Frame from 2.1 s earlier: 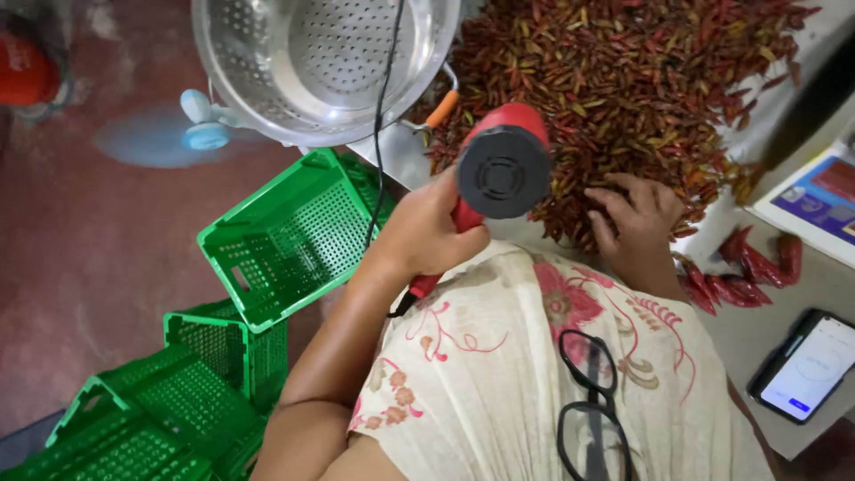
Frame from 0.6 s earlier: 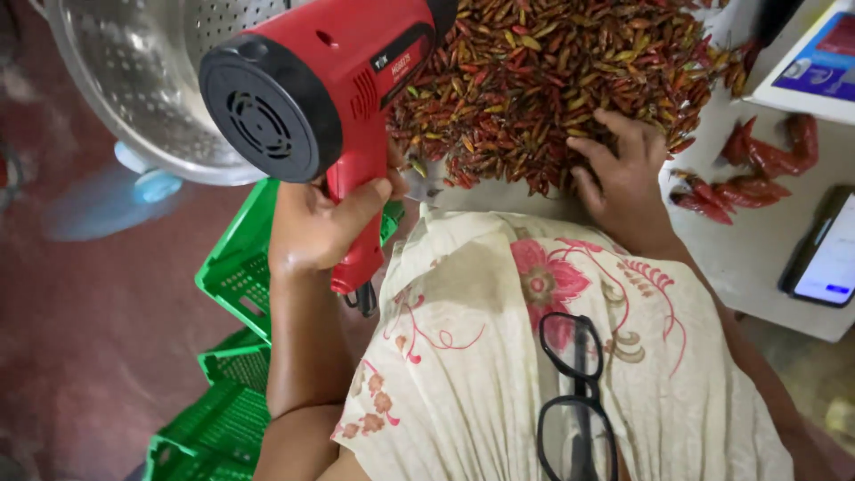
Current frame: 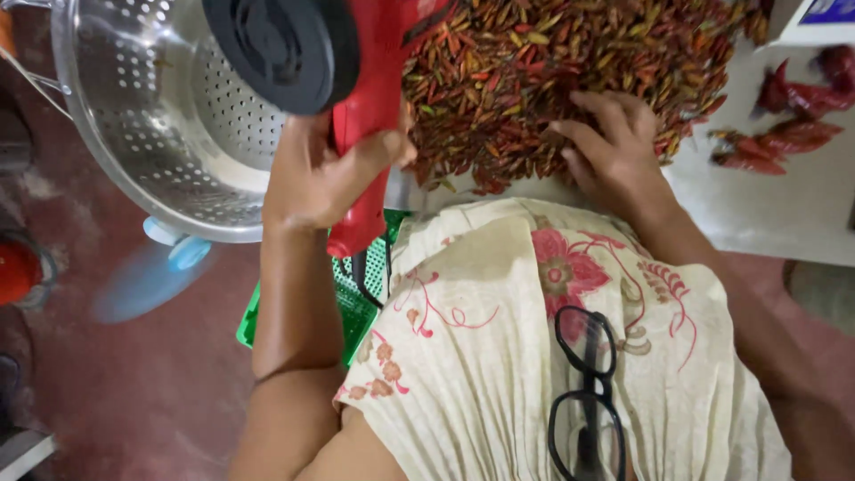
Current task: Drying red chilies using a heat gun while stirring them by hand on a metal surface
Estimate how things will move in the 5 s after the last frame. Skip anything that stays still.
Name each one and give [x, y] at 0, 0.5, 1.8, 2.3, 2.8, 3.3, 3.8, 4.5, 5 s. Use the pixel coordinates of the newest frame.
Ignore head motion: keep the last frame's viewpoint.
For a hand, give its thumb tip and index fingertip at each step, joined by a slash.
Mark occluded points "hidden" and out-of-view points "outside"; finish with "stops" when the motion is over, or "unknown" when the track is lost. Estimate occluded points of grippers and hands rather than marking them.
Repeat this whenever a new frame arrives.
red heat gun: [350, 73] [311, 88] [287, 130] [295, 94] [283, 123] [269, 122] [283, 112] [390, 99] [384, 120]
pile of small red chilies: [568, 73] [571, 77] [575, 56] [561, 55] [572, 66] [568, 69] [575, 63] [562, 76] [560, 71]
left hand: [412, 139]/[409, 111] [369, 143]/[374, 136] [345, 213]/[350, 196] [353, 190]/[355, 170] [338, 215]/[346, 165] [325, 212]/[340, 175] [336, 214]/[348, 176] [422, 199]/[419, 183] [412, 209]/[415, 195]
right hand: [566, 151]/[554, 126] [477, 154]/[440, 103] [441, 129]/[435, 109] [485, 198]/[448, 174] [482, 109]/[475, 55] [498, 103]/[486, 88] [442, 120]/[416, 77] [619, 136]/[624, 121] [587, 113]/[578, 93]

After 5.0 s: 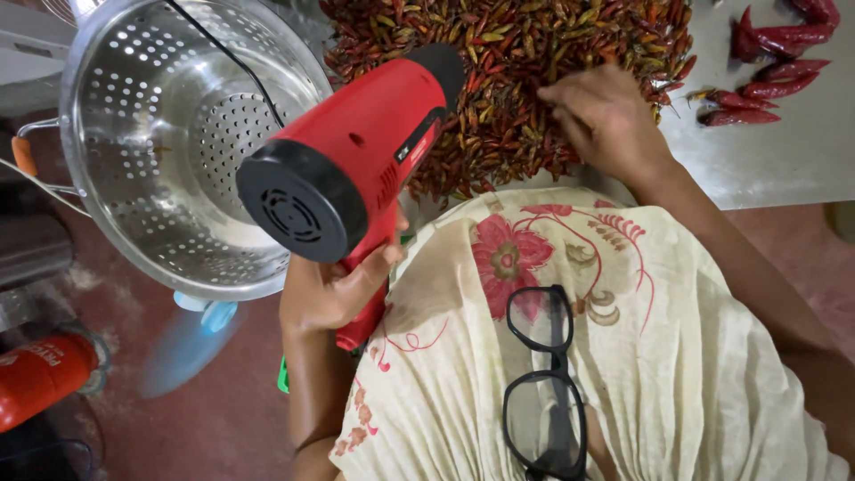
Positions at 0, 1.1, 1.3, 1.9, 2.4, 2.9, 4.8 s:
red heat gun: [354, 167] [357, 171] [352, 174] [351, 171] [344, 169] [361, 163] [386, 201]
pile of small red chilies: [521, 73] [515, 75] [515, 76] [517, 73] [502, 63] [509, 77] [422, 13]
left hand: [399, 243]/[400, 228] [395, 244]/[399, 231] [391, 244]/[394, 231] [393, 245]/[395, 230] [391, 244]/[392, 231] [404, 238]/[406, 233] [400, 270]/[393, 240]
right hand: [558, 106]/[543, 90] [510, 93]/[516, 77] [519, 88]/[526, 77] [520, 86]/[527, 76] [572, 107]/[575, 105] [633, 101]/[638, 90] outside

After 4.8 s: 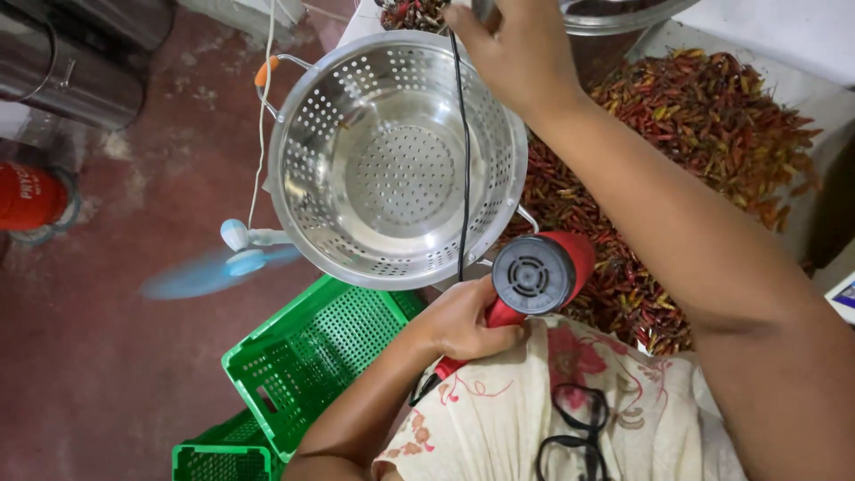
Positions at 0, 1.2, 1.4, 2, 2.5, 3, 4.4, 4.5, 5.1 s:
red heat gun: [537, 277] [507, 234] [515, 240] [540, 235] [542, 238] [546, 239] [543, 242] [545, 243] [552, 244]
pile of small red chilies: [668, 187] [652, 239] [645, 241] [658, 246] [657, 241] [654, 243] [655, 247] [658, 249] [672, 250]
left hand: [518, 333]/[514, 307] [513, 311]/[515, 292] [520, 313]/[520, 304] [548, 308]/[540, 299] [545, 309]/[541, 305] [549, 313]/[545, 302] [537, 313]/[542, 299] [539, 316]/[544, 300] [552, 316]/[552, 306]
right hand: [449, 6]/[463, 12] [655, 277]/[670, 244] [637, 276]/[651, 217] [646, 300]/[664, 256] [682, 261]/[709, 216] [640, 252]/[640, 221] [707, 224]/[706, 228] [708, 228]/[709, 230] [726, 264]/[735, 273]

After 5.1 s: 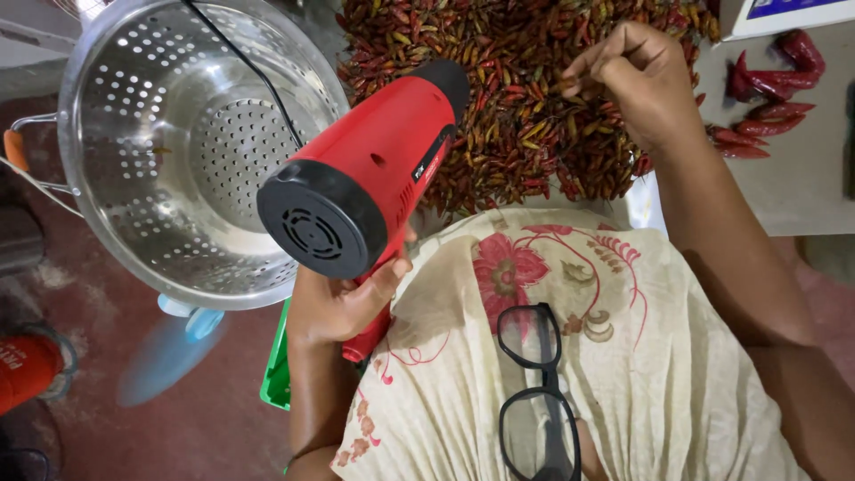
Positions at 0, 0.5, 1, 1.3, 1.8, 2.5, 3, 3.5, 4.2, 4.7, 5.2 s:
red heat gun: [365, 180] [396, 175] [422, 173] [411, 179] [436, 185] [406, 197] [406, 210] [422, 182] [330, 185] [298, 155] [300, 151]
pile of small red chilies: [524, 91] [524, 85] [524, 76] [519, 76] [526, 75] [342, 82] [342, 82] [513, 53] [512, 73] [507, 63] [507, 75]
left hand: [405, 259]/[410, 242] [421, 259]/[430, 258] [436, 260]/[437, 254] [429, 262]/[425, 262] [441, 265]/[437, 252] [418, 267]/[413, 248] [412, 281]/[417, 259] [426, 260]/[432, 246] [371, 262]/[377, 248] [350, 237]/[352, 216] [348, 230]/[357, 214]
right hand: [600, 65]/[609, 72] [649, 89]/[678, 64] [575, 114]/[583, 95] [585, 104]/[589, 106] [581, 111]/[585, 123] [321, 116]/[333, 124] unknown

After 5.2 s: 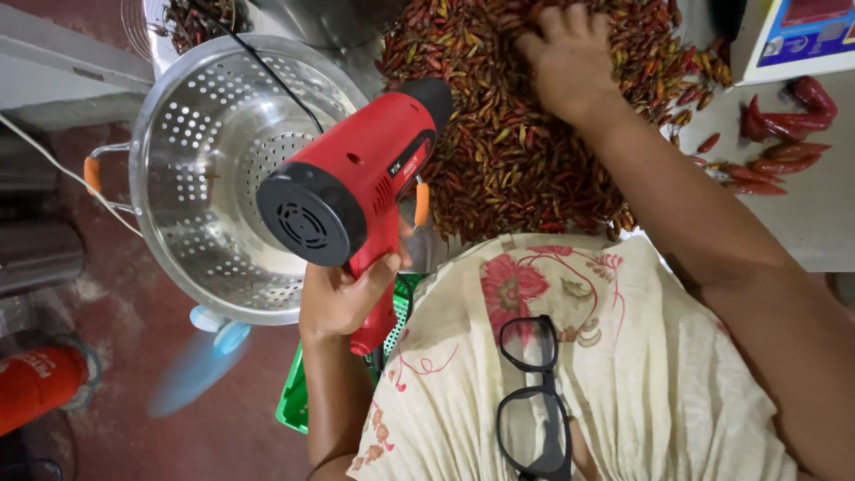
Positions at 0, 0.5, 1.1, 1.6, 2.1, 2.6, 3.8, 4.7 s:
red heat gun: [355, 180] [364, 176] [353, 175] [376, 173] [409, 193] [434, 238] [397, 209] [531, 247]
pile of small red chilies: [534, 114] [532, 112] [533, 106] [560, 90] [539, 91] [539, 91] [536, 118] [554, 107]
small dark chili scrap: hidden hidden hidden [578, 136] [584, 161] hidden hidden hidden
left hand: [394, 252]/[402, 237] [399, 248]/[406, 231] [396, 249]/[400, 225] [422, 246]/[428, 221] [434, 265]/[432, 243] [439, 304]/[445, 285] [432, 287]/[426, 239] [564, 325]/[557, 297]
right hand: [550, 71]/[522, 42] [502, 85]/[513, 68] [501, 88]/[503, 77] [583, 143]/[571, 130] [592, 163]/[581, 146] [177, 108]/[204, 115] [545, 216]/[587, 115] [625, 150]/[647, 75]

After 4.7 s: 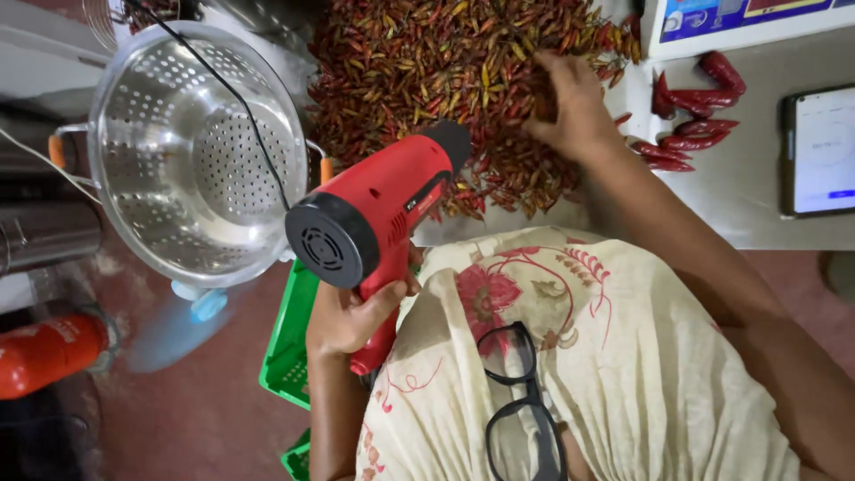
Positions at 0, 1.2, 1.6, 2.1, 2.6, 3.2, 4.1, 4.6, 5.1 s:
red heat gun: [377, 211] [408, 232] [415, 210] [404, 202] [407, 175] [449, 133] [430, 109] [474, 158] [417, 205]
pile of small red chilies: [468, 87] [474, 103] [471, 98] [471, 98] [472, 93] [481, 78] [499, 90] [472, 85] [463, 105]
left hand: [402, 281]/[407, 258] [430, 302]/[427, 298] [437, 277]/[434, 271] [436, 270]/[433, 257] [435, 244]/[438, 233] [468, 209]/[466, 208] [456, 186]/[462, 176] [482, 241]/[477, 231] [437, 274]/[438, 255]
right hand: [525, 127]/[537, 53] [554, 135]/[547, 102] [536, 143]/[536, 111] [519, 111]/[502, 99] [586, 109]/[581, 88] [603, 67]/[605, 27] [621, 96]/[620, 62] [594, 139]/[598, 74] [586, 140]/[585, 79]

